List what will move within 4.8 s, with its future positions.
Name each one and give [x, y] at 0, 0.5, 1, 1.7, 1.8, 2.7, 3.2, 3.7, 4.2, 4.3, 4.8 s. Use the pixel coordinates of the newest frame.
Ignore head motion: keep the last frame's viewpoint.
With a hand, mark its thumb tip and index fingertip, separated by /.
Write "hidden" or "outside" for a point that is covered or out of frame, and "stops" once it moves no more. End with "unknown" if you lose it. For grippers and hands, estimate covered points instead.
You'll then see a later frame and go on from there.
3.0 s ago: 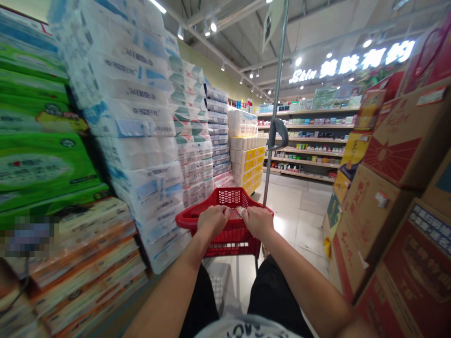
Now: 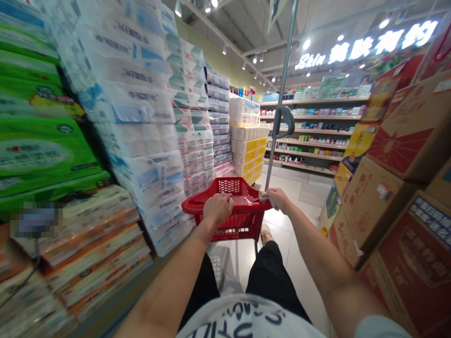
patterned white cleaning cloth: [263, 196] [262, 196] [262, 197] [258, 201] [257, 203] [253, 200] [255, 197] stops
left hand: [231, 199]/[232, 196] [227, 199]/[228, 196] [225, 200]/[227, 196] [225, 201]/[226, 197] [225, 200]/[226, 197] [230, 200]/[231, 197] [229, 197]/[229, 199] [218, 201]/[217, 207] [226, 201]/[224, 207] stops
right hand: [267, 193]/[265, 198] [267, 197]/[262, 199] [269, 199]/[262, 197] [261, 199]/[259, 205] [257, 200]/[259, 207] [256, 203]/[255, 203] [257, 199]/[257, 203] [253, 201]/[252, 199] [257, 200]/[254, 196] [257, 203]/[253, 196] [246, 202]/[241, 197]

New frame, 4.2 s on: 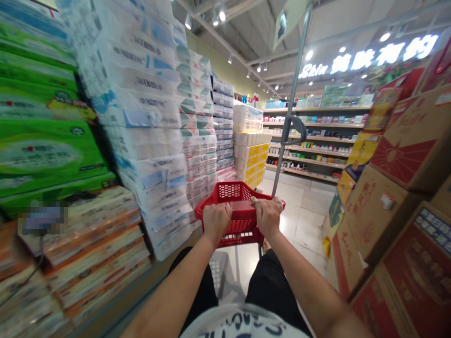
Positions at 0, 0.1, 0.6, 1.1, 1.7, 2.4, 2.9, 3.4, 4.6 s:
patterned white cleaning cloth: [258, 201] [258, 203] [256, 201] [250, 201] [252, 200] [248, 200] [239, 205] [236, 206] [220, 203]
left hand: [229, 205]/[226, 212] [229, 205]/[226, 212] [228, 206]/[225, 211] [222, 206]/[218, 212] [225, 207]/[221, 213] [222, 206]/[221, 209] [239, 208]/[240, 198] [238, 207]/[236, 202] [221, 200]/[218, 208]
right hand: [259, 205]/[256, 201] [260, 208]/[256, 201] [248, 207]/[244, 202] [244, 207]/[240, 202] [241, 208]/[237, 202] [226, 199]/[223, 203] [253, 192]/[251, 193] [261, 201]/[260, 207] [255, 203]/[257, 209]

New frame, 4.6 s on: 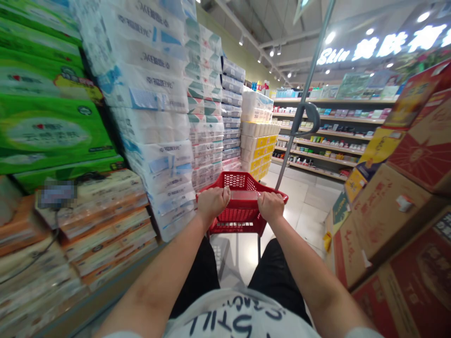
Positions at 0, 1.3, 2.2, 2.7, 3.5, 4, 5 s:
patterned white cleaning cloth: [225, 192] hidden hidden hidden [242, 194] [219, 192] [223, 193]
left hand: [227, 189]/[223, 197] [229, 191]/[224, 199] [230, 194]/[226, 200] [234, 192]/[230, 197] [243, 193]/[241, 195] [247, 194]/[245, 198] [251, 195]/[248, 197]

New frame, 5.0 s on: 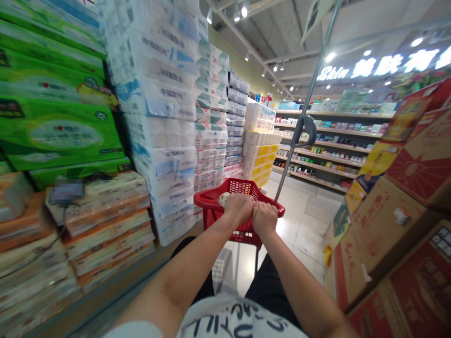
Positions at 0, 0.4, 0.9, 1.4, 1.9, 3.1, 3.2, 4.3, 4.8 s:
patterned white cleaning cloth: [225, 198] [226, 200] [225, 200] [229, 202] [255, 212] [243, 216] [243, 216] [241, 222] [244, 221]
left hand: [251, 201]/[249, 203] [252, 202]/[252, 201] [252, 201]/[252, 198] [247, 197]/[251, 191] [232, 199]/[231, 194] [214, 195]/[218, 194] [220, 195]/[223, 193] [245, 200]/[248, 203] [242, 206]/[241, 211]
right hand: [257, 203]/[256, 210] [257, 203]/[256, 208] [256, 204]/[254, 204] [254, 196]/[255, 184] [259, 205]/[253, 193] [239, 222]/[246, 217] [244, 229]/[247, 221] [240, 229]/[240, 212] [249, 227]/[244, 212]

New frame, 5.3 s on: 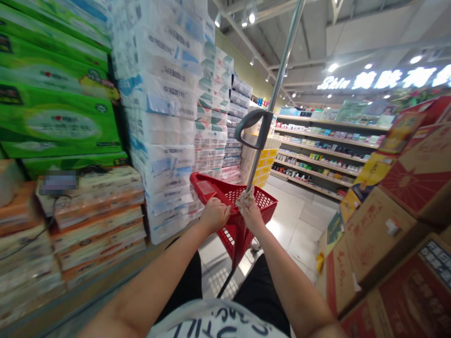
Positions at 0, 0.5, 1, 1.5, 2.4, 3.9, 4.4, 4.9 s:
small red shopping cart with pole: [241, 211] [241, 210] [241, 217] [251, 220] [249, 226] [246, 221] stops
patterned white cleaning cloth: [244, 200] [229, 203] [221, 206] [227, 208] [225, 206] [220, 172] [213, 190] [213, 206]
left hand: [233, 207]/[227, 216] [214, 198]/[210, 209] [204, 199]/[201, 210] [226, 211]/[226, 199] [217, 204]/[215, 205] [210, 199]/[210, 205] stops
right hand: [242, 199]/[244, 189] [227, 207]/[227, 195] [221, 214]/[221, 199] [227, 215]/[228, 202] [227, 175]/[227, 180] [226, 185]/[221, 171] [223, 192]/[215, 184] [221, 211]/[215, 204]

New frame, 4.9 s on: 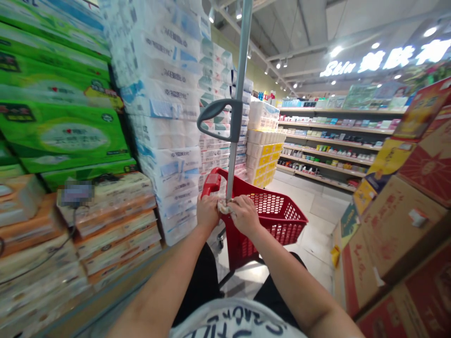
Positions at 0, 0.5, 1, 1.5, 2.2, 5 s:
small red shopping cart with pole: [259, 220] [259, 216] [260, 217] [262, 216] [260, 218] [251, 194]
patterned white cleaning cloth: [224, 206] [224, 208] [226, 213] [237, 201] [232, 214] hidden
left hand: [221, 201]/[222, 204] [221, 196]/[222, 202] [222, 197]/[222, 202] [222, 197]/[221, 202] [221, 198]/[221, 203] [227, 208]/[233, 199]
right hand: [232, 210]/[226, 204] [231, 215]/[226, 211] [232, 220]/[227, 216] [242, 204]/[236, 200] [231, 217]/[227, 212] unknown

